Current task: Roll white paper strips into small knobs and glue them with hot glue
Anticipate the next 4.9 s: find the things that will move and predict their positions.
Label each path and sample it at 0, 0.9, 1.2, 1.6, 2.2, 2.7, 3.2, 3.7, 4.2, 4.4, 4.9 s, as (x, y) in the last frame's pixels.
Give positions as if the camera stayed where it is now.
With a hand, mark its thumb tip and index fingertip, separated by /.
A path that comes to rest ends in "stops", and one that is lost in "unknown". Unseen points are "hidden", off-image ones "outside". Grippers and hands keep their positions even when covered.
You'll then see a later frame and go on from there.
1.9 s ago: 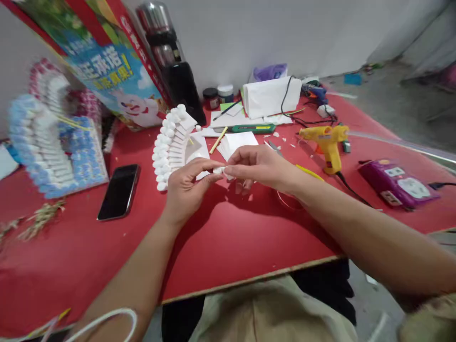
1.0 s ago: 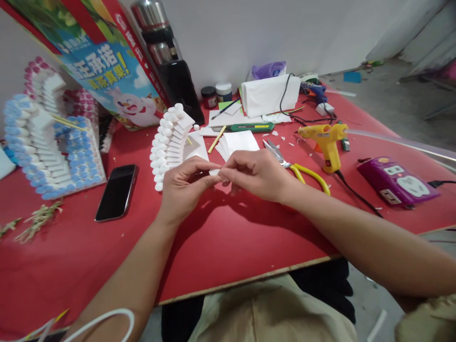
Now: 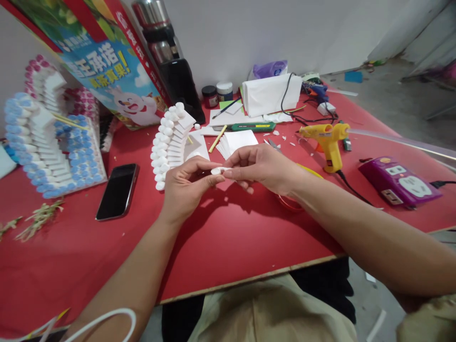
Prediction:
left hand: (226, 177)/(220, 170) (231, 183)/(216, 175) (232, 183)/(222, 171) (228, 181)/(217, 174) (227, 177)/(228, 166) (225, 176)/(229, 174) (223, 176)/(228, 171) (226, 171)/(224, 166) stops
right hand: (222, 176)/(227, 172) (230, 178)/(228, 182) (229, 177)/(229, 181) (227, 178)/(227, 182) (230, 171)/(231, 177) (243, 126)/(240, 157) (226, 158)/(232, 166) (228, 170)/(232, 169) (232, 170)/(234, 173) (231, 172)/(233, 174) (231, 175)/(232, 178)

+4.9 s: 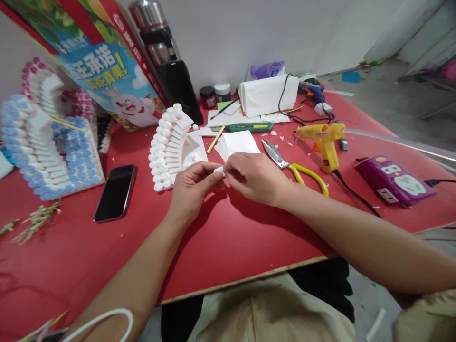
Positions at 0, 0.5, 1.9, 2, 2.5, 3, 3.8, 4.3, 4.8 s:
small white rolled paper knob: (220, 170) (221, 172) (219, 170) (214, 165) (209, 145) (210, 150) stops
yellow hot glue gun: (324, 139) (324, 139) (319, 136) (318, 137) (284, 95) (265, 133) (253, 146) (252, 148) (258, 144)
left hand: (225, 174)/(222, 170) (224, 171)/(224, 173) (224, 170)/(224, 171) (221, 163)/(222, 164) (212, 143)/(210, 147) (213, 151)/(211, 150) stops
right hand: (229, 175)/(230, 179) (225, 169)/(230, 170) (308, 149)/(325, 161) (306, 150)/(319, 158) (270, 118)/(268, 124) (258, 132)/(258, 157) (245, 152)/(255, 176) (243, 156)/(251, 176) (247, 149)/(258, 173)

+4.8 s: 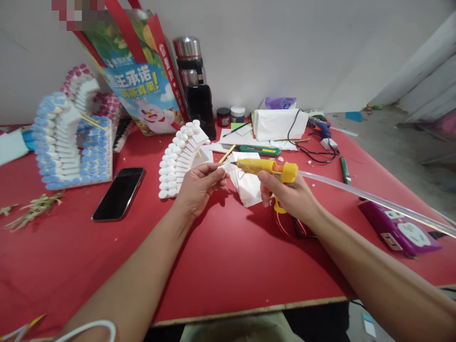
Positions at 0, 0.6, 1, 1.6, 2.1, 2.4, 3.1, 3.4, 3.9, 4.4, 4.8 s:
small white rolled paper knob: (223, 168) (228, 172) (230, 174) (229, 173) (230, 171) (232, 173) stops
yellow hot glue gun: (271, 172) (317, 160) (323, 165) stops
left hand: (228, 170)/(224, 169) (233, 172)/(230, 171) (235, 175)/(232, 172) (234, 174)/(231, 172) (235, 174)/(229, 172) (237, 175)/(230, 174) (240, 178)/(231, 175) (241, 179)/(232, 176) (240, 177)/(234, 175) (235, 175)/(229, 173) (235, 175)/(230, 174)
right hand: (258, 173)/(265, 197) (303, 155)/(302, 173) (312, 166)/(313, 175) (340, 241)/(338, 216) (245, 170)/(235, 164) (245, 177)/(236, 171) (244, 181)/(239, 175) (245, 181)/(238, 177) (248, 181)/(237, 177) (242, 184)/(238, 177) (244, 185)/(237, 178)

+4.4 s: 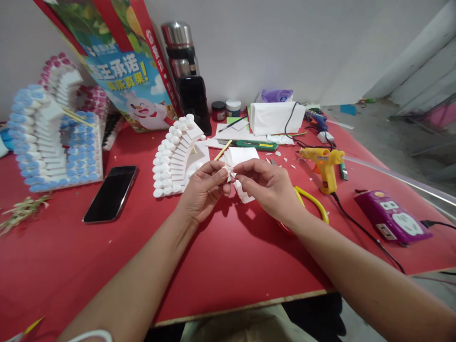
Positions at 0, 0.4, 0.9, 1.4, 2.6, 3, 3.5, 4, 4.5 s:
left hand: (232, 171)/(226, 169) (232, 171)/(227, 170) (233, 175)/(225, 170) (236, 178)/(226, 171) stops
right hand: (239, 181)/(235, 173) (241, 181)/(235, 174) (242, 181)/(233, 177) (243, 178)/(237, 177) (244, 181)/(235, 183) (242, 182)/(234, 180) (248, 173)/(242, 172) (246, 178)/(239, 178) (247, 181)/(236, 180)

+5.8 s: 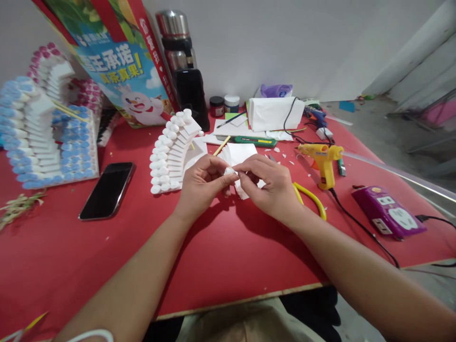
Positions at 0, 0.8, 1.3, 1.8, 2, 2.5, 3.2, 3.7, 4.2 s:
small white rolled paper knob: (229, 172) (229, 172) (229, 172) (228, 171) (228, 170) (229, 167) (234, 173) (243, 186) (236, 175)
left hand: (239, 177)/(228, 171) (241, 179)/(227, 173) (239, 178)/(229, 175) (239, 176)/(228, 172) (239, 174)/(228, 170) (234, 171)/(231, 162) (236, 175)/(244, 176) (247, 190)/(248, 186) (242, 182)/(237, 172)
right hand: (244, 176)/(233, 176) (244, 178)/(234, 178) (244, 178)/(233, 178) (245, 177)/(234, 176) (243, 178)/(233, 177) (243, 176)/(231, 176) (239, 168)/(236, 167) (242, 161)/(247, 169) (244, 161)/(250, 168)

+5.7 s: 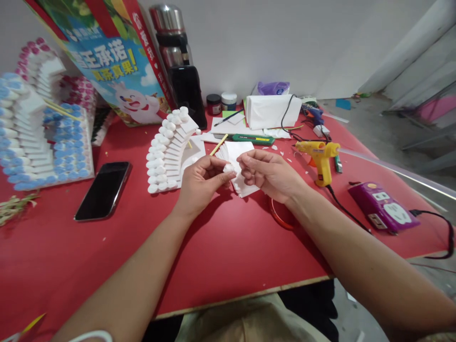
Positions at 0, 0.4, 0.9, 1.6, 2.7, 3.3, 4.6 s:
small white rolled paper knob: (229, 169) (229, 169) (229, 169) (230, 167) (232, 167) (229, 167) (220, 163)
yellow hot glue gun: (320, 153) (320, 153) (320, 153) (320, 153) (320, 153) (320, 153) (283, 164)
left hand: (239, 174)/(229, 169) (239, 175)/(229, 170) (238, 174)/(228, 170) (236, 172)/(231, 163) (237, 172)/(236, 163) (232, 170)/(233, 165) (224, 164)/(223, 161)
right hand: (242, 158)/(242, 162) (249, 149)/(257, 164) (245, 160)/(248, 164) (255, 148)/(262, 150) (236, 168)/(240, 171) (244, 162)/(254, 169) (269, 172)/(269, 182)

